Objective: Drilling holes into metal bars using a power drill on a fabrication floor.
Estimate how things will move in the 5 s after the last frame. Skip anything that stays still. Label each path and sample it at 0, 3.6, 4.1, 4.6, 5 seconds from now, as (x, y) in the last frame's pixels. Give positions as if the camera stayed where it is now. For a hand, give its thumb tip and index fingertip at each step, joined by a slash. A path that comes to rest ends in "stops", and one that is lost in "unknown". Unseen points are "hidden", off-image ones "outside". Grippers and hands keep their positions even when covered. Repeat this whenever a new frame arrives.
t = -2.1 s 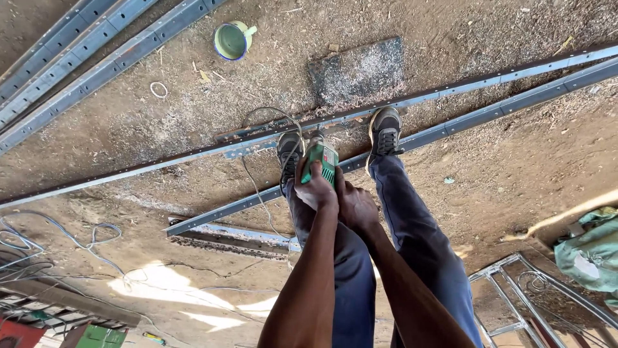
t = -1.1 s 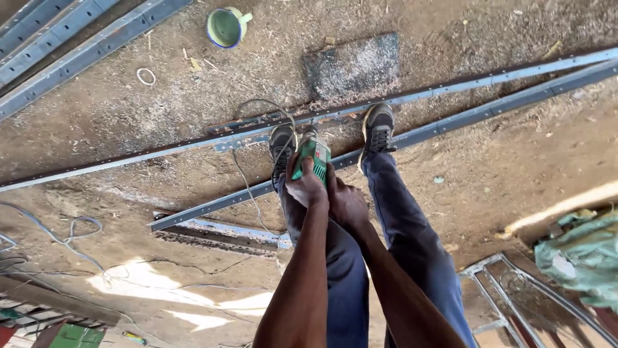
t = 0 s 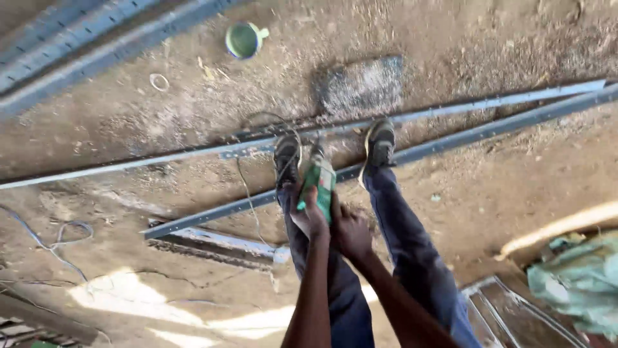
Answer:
green corded power drill: (320, 185) (252, 294) (250, 286) (258, 277) (285, 172)
left hand: (314, 182)/(302, 176) (235, 244)/(249, 240) (240, 237)/(231, 239) (240, 223)/(236, 227) (241, 120)/(251, 126)

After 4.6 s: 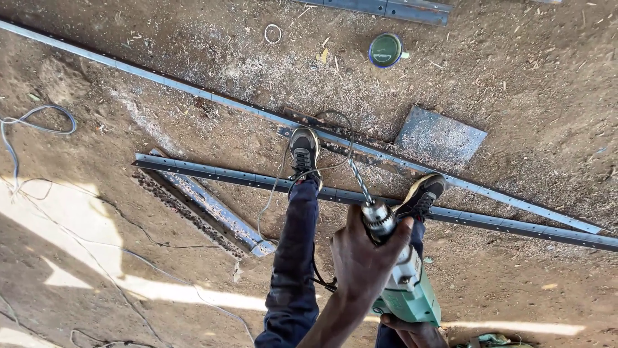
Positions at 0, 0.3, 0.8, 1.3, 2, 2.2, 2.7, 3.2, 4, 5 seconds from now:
green corded power drill: (404, 276) (396, 184) (401, 115) (404, 112) (385, 241) (381, 217) (377, 201) (374, 198) (367, 194) (371, 183)
left hand: (409, 218)/(381, 217) (387, 119)/(390, 129) (404, 69)/(401, 76) (407, 68)/(404, 73) (386, 199)/(382, 206) (380, 181)/(376, 187) (378, 168)/(378, 173) (375, 166)/(374, 171) (368, 164)/(368, 167) (338, 182)/(342, 182)

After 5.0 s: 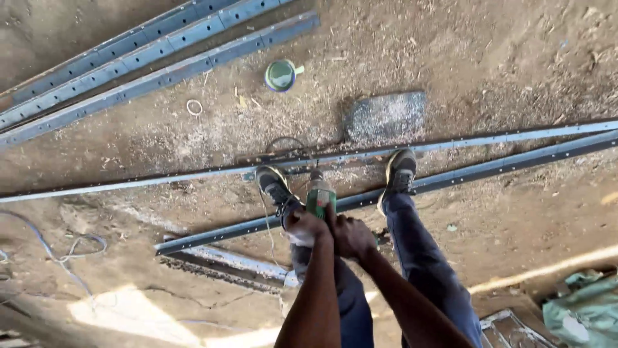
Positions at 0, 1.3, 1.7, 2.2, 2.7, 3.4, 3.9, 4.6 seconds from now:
right hand: (329, 239)/(333, 228) (325, 229)/(329, 202) (326, 228)/(328, 203) (330, 234)/(333, 204) stops

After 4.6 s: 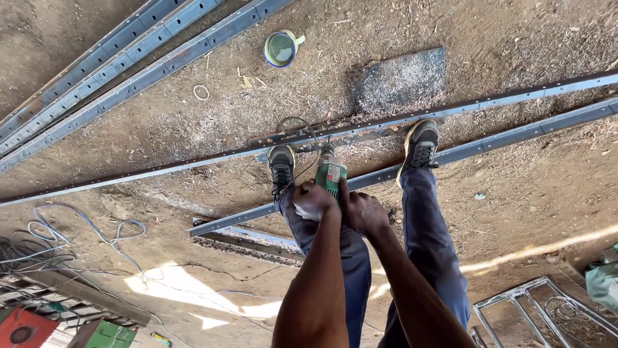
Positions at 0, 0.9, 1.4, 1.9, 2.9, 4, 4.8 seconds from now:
left hand: (307, 187)/(313, 179) (306, 187)/(312, 178) (307, 186)/(312, 178) (306, 187)/(312, 178) (306, 189)/(312, 185) (305, 189)/(310, 185) (327, 170)/(314, 182)

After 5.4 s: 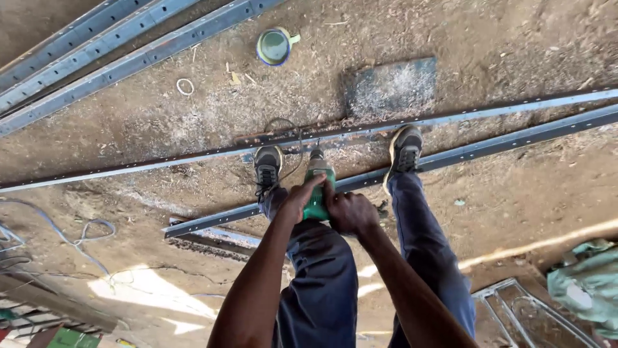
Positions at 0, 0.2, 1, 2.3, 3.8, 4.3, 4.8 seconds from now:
green corded power drill: (319, 189) (322, 196) (326, 238) (306, 200) (293, 196) (298, 204) (295, 203)
left hand: (330, 176)/(307, 190) (334, 181)/(311, 192) (325, 205)/(328, 210) (298, 171)/(306, 179) (258, 189)/(258, 191) (306, 183)/(304, 190) (306, 183)/(304, 186)
right hand: (338, 214)/(331, 186) (338, 222)/(332, 189) (340, 281)/(342, 235) (317, 229)/(319, 198) (312, 222)/(306, 190) (326, 235)/(307, 203) (316, 230)/(302, 197)

